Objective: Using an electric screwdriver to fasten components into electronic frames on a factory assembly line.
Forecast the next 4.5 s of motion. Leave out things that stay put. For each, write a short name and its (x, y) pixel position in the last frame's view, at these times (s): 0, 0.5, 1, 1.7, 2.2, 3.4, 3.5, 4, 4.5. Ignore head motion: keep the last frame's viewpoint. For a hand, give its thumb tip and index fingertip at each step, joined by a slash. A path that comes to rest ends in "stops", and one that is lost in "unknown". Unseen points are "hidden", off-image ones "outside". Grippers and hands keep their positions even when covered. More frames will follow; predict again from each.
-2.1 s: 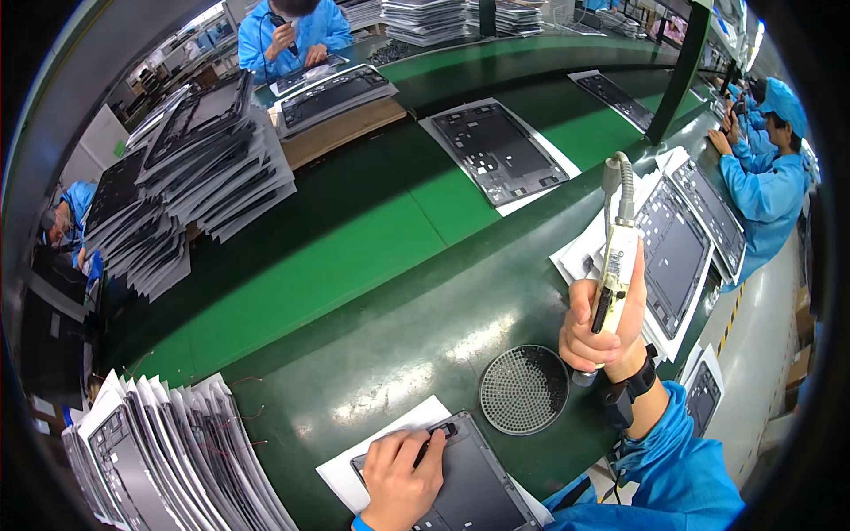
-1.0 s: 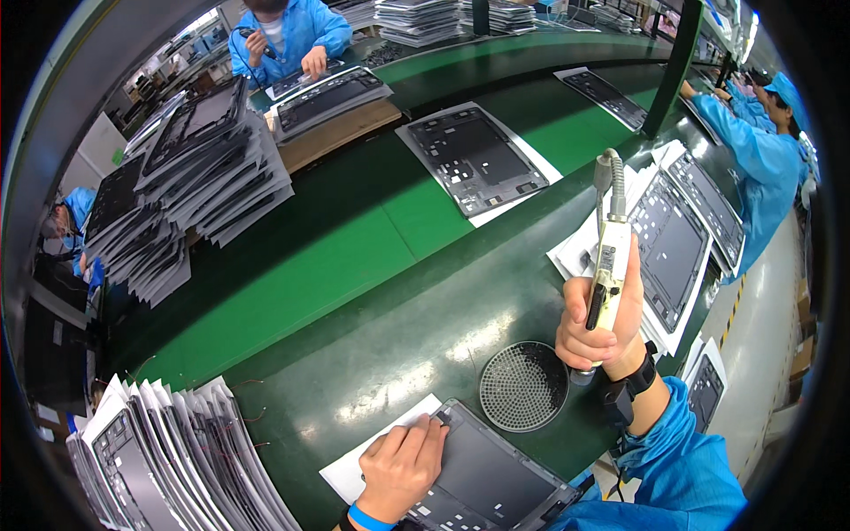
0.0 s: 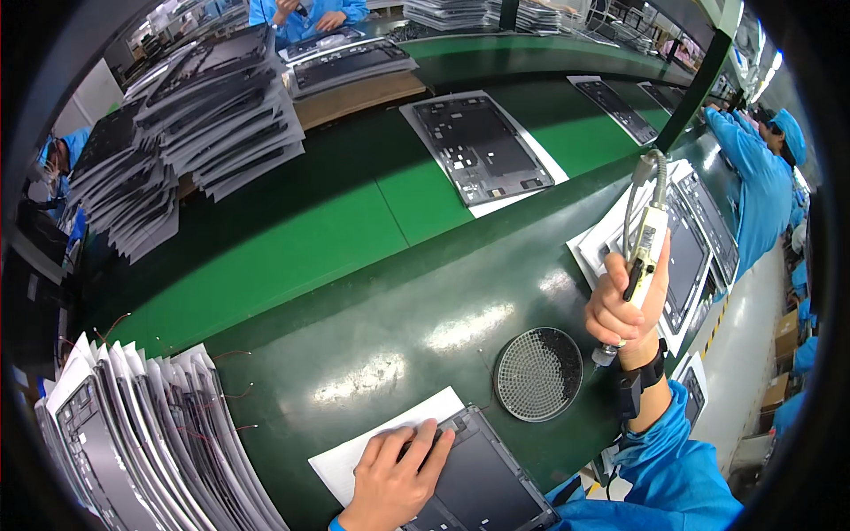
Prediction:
cream electric screwdriver: (641, 265) (676, 269) (642, 403) (611, 397) (569, 475) (668, 350) (668, 350) (681, 331) (655, 433)
dark tablet frame on white sheet: (467, 481) (466, 479) (471, 480) (471, 480) (465, 481) (508, 470) (507, 470) (537, 462) (536, 463)
left hand: (439, 456)/(447, 435) (450, 464)/(452, 433) (453, 466)/(453, 441) (454, 468)/(453, 444) (459, 467)/(455, 443) (482, 457)/(497, 425) (483, 457)/(498, 425) (510, 450)/(509, 429) (526, 446)/(524, 428)
right hand: (667, 231)/(624, 285) (708, 250)/(652, 280) (568, 403)/(579, 395) (579, 405)/(559, 381) (534, 495)/(501, 457) (721, 387)/(608, 331) (720, 384)/(605, 329) (732, 363)/(630, 318) (593, 451)/(578, 427)

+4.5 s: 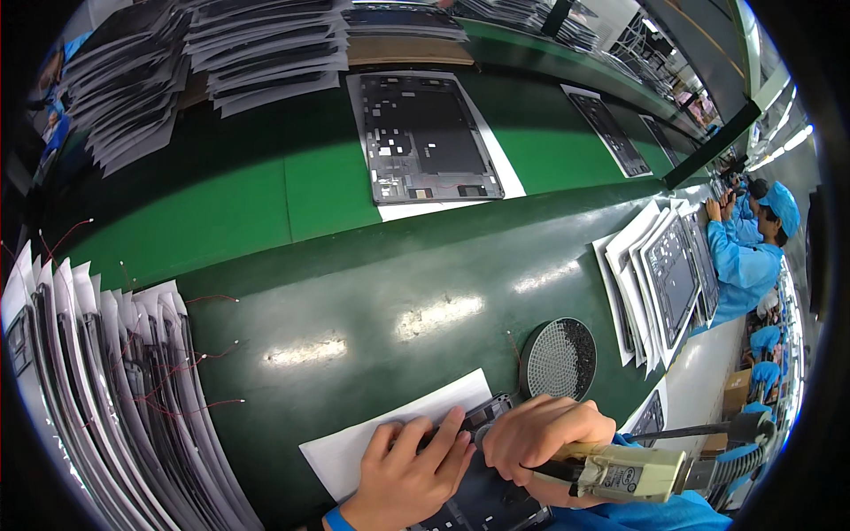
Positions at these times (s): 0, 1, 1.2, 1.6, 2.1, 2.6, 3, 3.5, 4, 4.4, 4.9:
cream electric screwdriver: (611, 471) (666, 419) (689, 414) (712, 405) (711, 387) (713, 370) (712, 359) (691, 358) (685, 357) (756, 326) (681, 328)
dark tablet frame on white sheet: (475, 475) (500, 465) (510, 462) (527, 458) (542, 449) (553, 441) (565, 432) (571, 427) (580, 430) (585, 431) (593, 431)
left hand: (466, 455)/(467, 437) (499, 438)/(491, 425) (519, 444)/(523, 422) (533, 438)/(531, 426) (543, 427)/(547, 421) (556, 418)/(561, 410) (563, 410)/(566, 388) (570, 415)/(570, 387) (576, 406)/(578, 381) (580, 412)/(583, 380) (568, 471)/(579, 439)
right hand: (544, 480)/(532, 453) (662, 437)/(605, 415) (724, 415)/(637, 422) (730, 408)/(665, 417) (735, 390)/(663, 400) (737, 376)/(667, 381) (739, 366)/(673, 361) (721, 372)/(646, 356) (670, 371)/(628, 363) (770, 326)/(757, 289) (682, 320)/(661, 316)

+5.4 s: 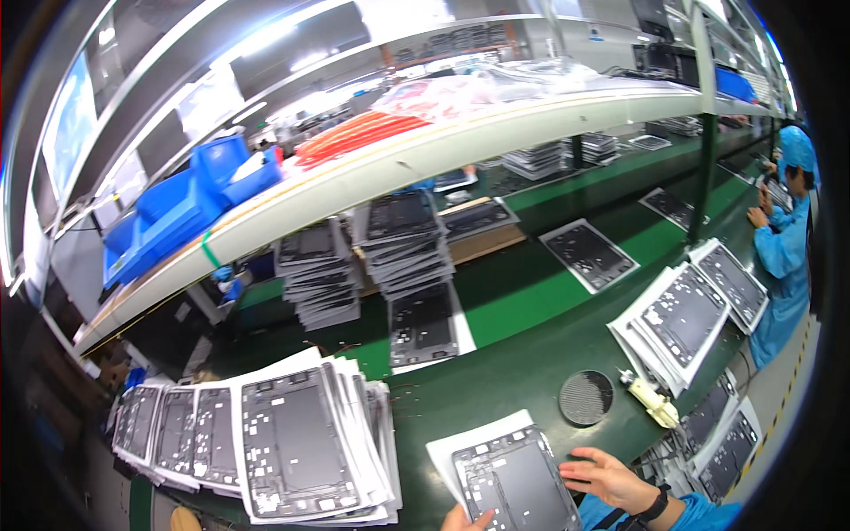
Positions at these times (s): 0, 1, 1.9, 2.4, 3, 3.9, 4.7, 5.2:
dark tablet frame on white sheet: (513, 489) (291, 425) stops
dark tablet frame on white sheet: (424, 324) (407, 329) (530, 278) (560, 269) (554, 272) (551, 269) (735, 270) (731, 281)
dark tablet frame on white sheet: (588, 255) (588, 255) (588, 255) (588, 255) (551, 273) (551, 270) (731, 274) (728, 285)
left hand: (493, 513)/(494, 503) (248, 453)/(243, 445) (482, 507)/(482, 498) (491, 491)/(487, 487) (493, 494)/(489, 490) (496, 501)/(493, 497) (528, 473)/(524, 469) (483, 502)/(475, 499)
right hand: (578, 468)/(574, 450) (439, 338)/(440, 337) (574, 271)/(575, 275) (604, 274)/(607, 271) (589, 282)/(593, 282) (573, 268)/(573, 268) (760, 272)/(757, 271) (753, 283)/(758, 285)

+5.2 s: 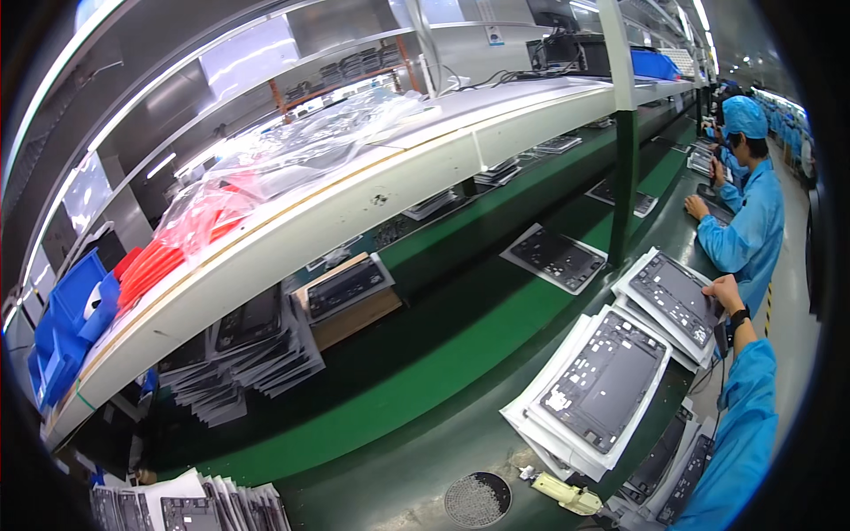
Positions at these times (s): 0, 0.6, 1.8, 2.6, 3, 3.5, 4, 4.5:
dark tablet frame on white sheet: (190, 516) (190, 516) (190, 516) (190, 516) (190, 516) (190, 516) outside outside
dark tablet frame on white sheet: (671, 304) (658, 322) hidden hidden hidden hidden hidden hidden
stack of tablet frames with white sheets: (212, 507) (212, 507) (212, 507) (212, 507) (212, 507) outside outside (253, 530)
left hand: outside outside (349, 518)/(340, 508) outside outside outside outside outside
right hand: (704, 294)/(710, 295) (464, 402)/(458, 381) (371, 310)/(366, 295) (306, 466)/(304, 453) outside (270, 518)/(263, 526) (305, 511)/(292, 518) (353, 506)/(334, 511)

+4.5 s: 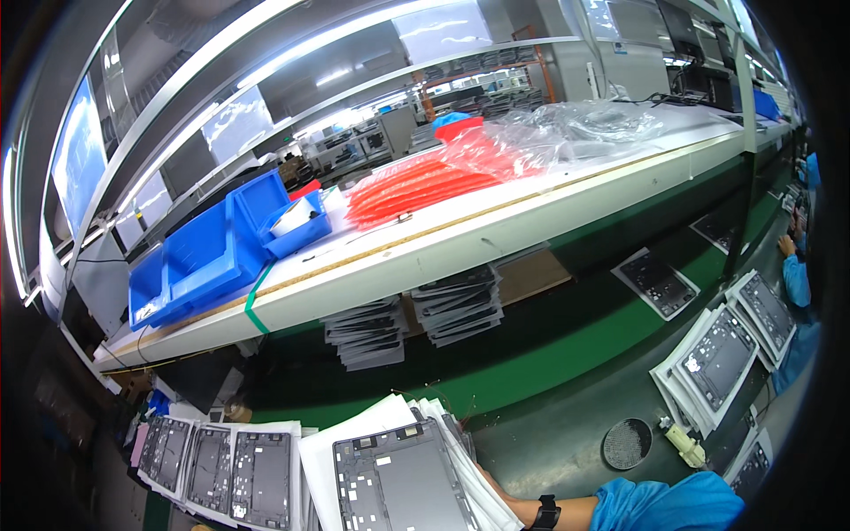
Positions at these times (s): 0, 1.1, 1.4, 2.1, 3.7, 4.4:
dark tablet frame on white sheet: (398, 485) (585, 285) hidden hidden (542, 244) (542, 244)
stack of tablet frames with white sheets: (412, 475) (585, 312) hidden hidden (535, 276) (535, 276)
dark tablet frame on white sheet: (656, 281) (656, 281) (656, 281) (656, 281) (623, 310) (609, 320)
left hand: (447, 515)/(438, 496) (538, 371)/(531, 352) (541, 338)/(536, 321) (533, 335)/(539, 326) (488, 503)/(513, 489) (565, 484)/(583, 475)
right hand: (516, 450)/(485, 459) (621, 268)/(604, 272) (600, 265)/(588, 262) (567, 292)/(559, 283) (655, 314)/(662, 312) (642, 327)/(643, 329)

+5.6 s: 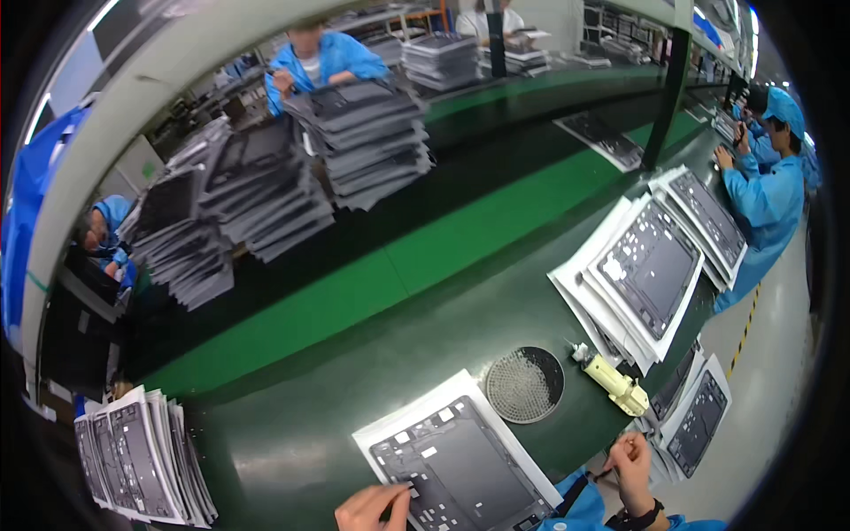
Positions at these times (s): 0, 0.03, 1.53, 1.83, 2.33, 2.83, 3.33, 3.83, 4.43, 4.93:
cream electric screwdriver: (612, 381) (612, 381) (607, 409) (611, 406) (596, 406) (604, 429) (559, 440) (605, 414) (604, 390) (594, 390)
dark tablet frame on white sheet: (460, 471) (462, 468) (473, 447) (467, 445) (466, 444) (460, 447) (449, 448) (458, 446) stops
left hand: (409, 493)/(406, 483) (413, 485)/(412, 472) (461, 450)/(461, 424) (461, 449)/(459, 429) (460, 448)/(458, 428) (463, 447)/(460, 430) (463, 446)/(460, 429) (461, 445)/(457, 431) stops
right hand: (608, 452)/(609, 440) (612, 449)/(614, 434) (581, 412)/(529, 375) (615, 432)/(532, 374) (587, 423)/(519, 378) (525, 439)/(515, 396) (480, 435)/(473, 410) (596, 436)/(521, 392) (602, 406)/(532, 362) (591, 415)/(519, 361)

